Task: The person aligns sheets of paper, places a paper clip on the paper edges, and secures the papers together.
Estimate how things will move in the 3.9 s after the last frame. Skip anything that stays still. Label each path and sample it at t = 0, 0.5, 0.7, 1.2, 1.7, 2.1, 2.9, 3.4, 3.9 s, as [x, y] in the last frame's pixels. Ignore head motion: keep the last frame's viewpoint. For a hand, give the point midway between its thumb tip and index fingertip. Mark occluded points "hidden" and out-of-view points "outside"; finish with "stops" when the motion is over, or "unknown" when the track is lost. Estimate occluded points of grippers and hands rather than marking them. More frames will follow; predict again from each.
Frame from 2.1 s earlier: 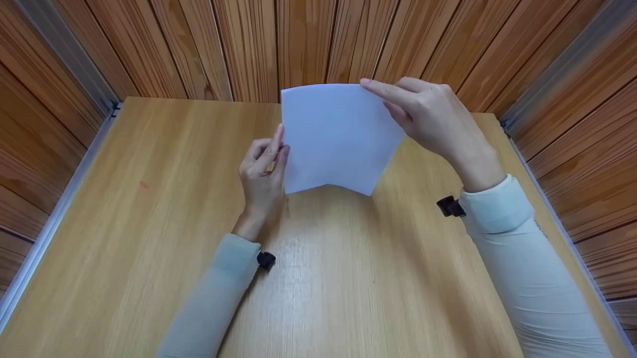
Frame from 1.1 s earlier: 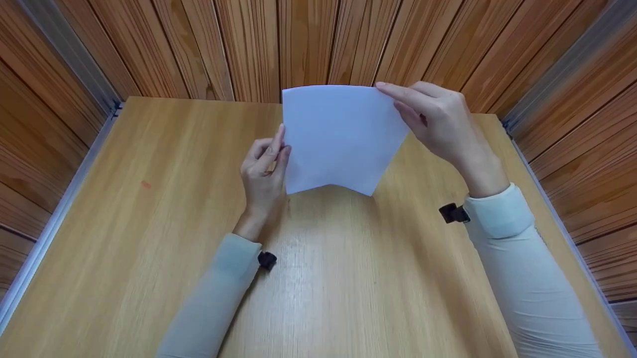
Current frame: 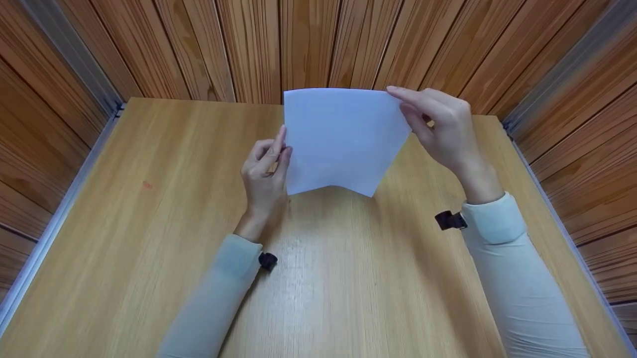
right hand: [401, 100] [405, 101] [407, 101] [410, 104] [413, 104] [414, 105] [421, 105] [425, 105] [426, 109]

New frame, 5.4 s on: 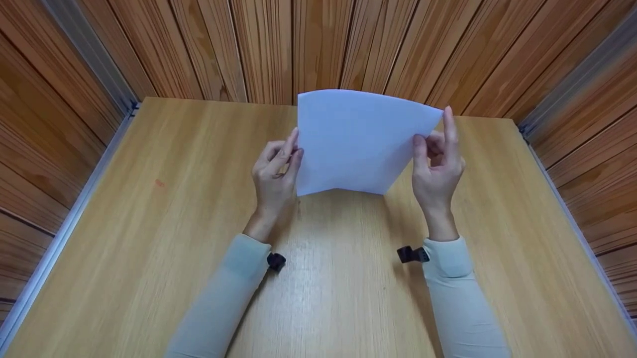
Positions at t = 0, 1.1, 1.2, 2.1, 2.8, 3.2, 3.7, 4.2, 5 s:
right hand: [437, 126] [433, 132] [433, 132] [433, 131] [430, 131] [427, 134] [426, 137] [421, 142] [418, 147]

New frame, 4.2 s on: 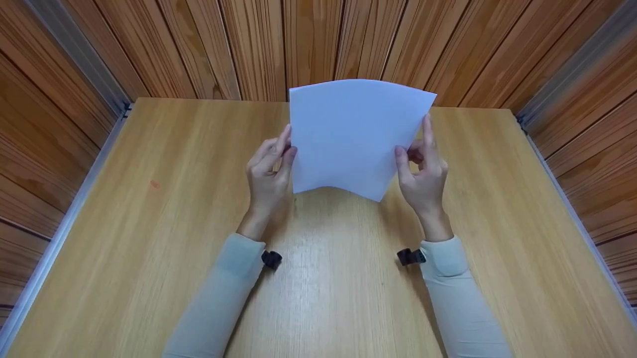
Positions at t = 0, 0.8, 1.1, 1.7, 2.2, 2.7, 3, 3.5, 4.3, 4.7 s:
right hand: [417, 135] [413, 140] [413, 141] [411, 144] [409, 144] stops

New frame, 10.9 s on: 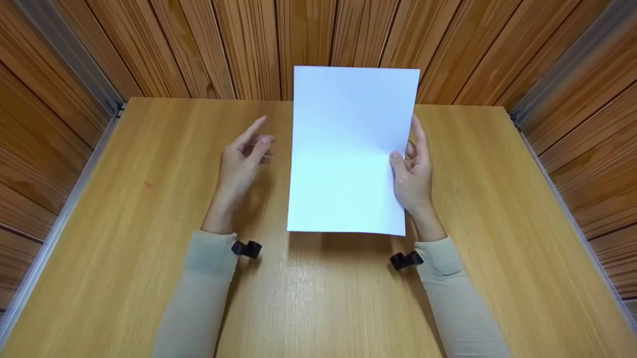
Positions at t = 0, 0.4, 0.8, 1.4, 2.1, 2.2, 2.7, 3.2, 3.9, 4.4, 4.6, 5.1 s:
left hand: [272, 128] [256, 130] [239, 135] [208, 138] [169, 146] [166, 148] [157, 156] [154, 169] [154, 181] [155, 185] stops

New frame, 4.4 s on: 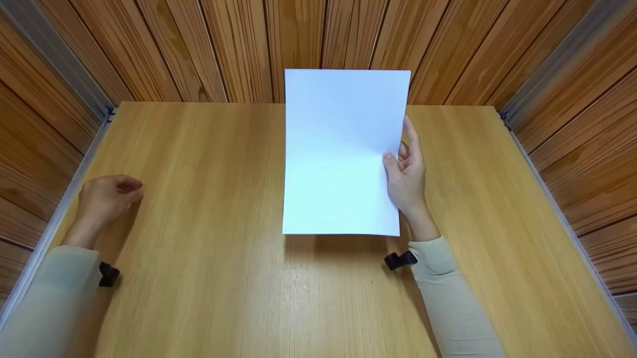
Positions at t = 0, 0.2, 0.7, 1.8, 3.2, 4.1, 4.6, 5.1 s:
small orange paper clip: [141, 191] [141, 191] [142, 192] [141, 194] [144, 184] [152, 166] [164, 150] [185, 131]
left hand: [148, 190] [148, 191] [146, 192] [144, 195] [144, 179] [154, 165] [166, 148] [185, 130]

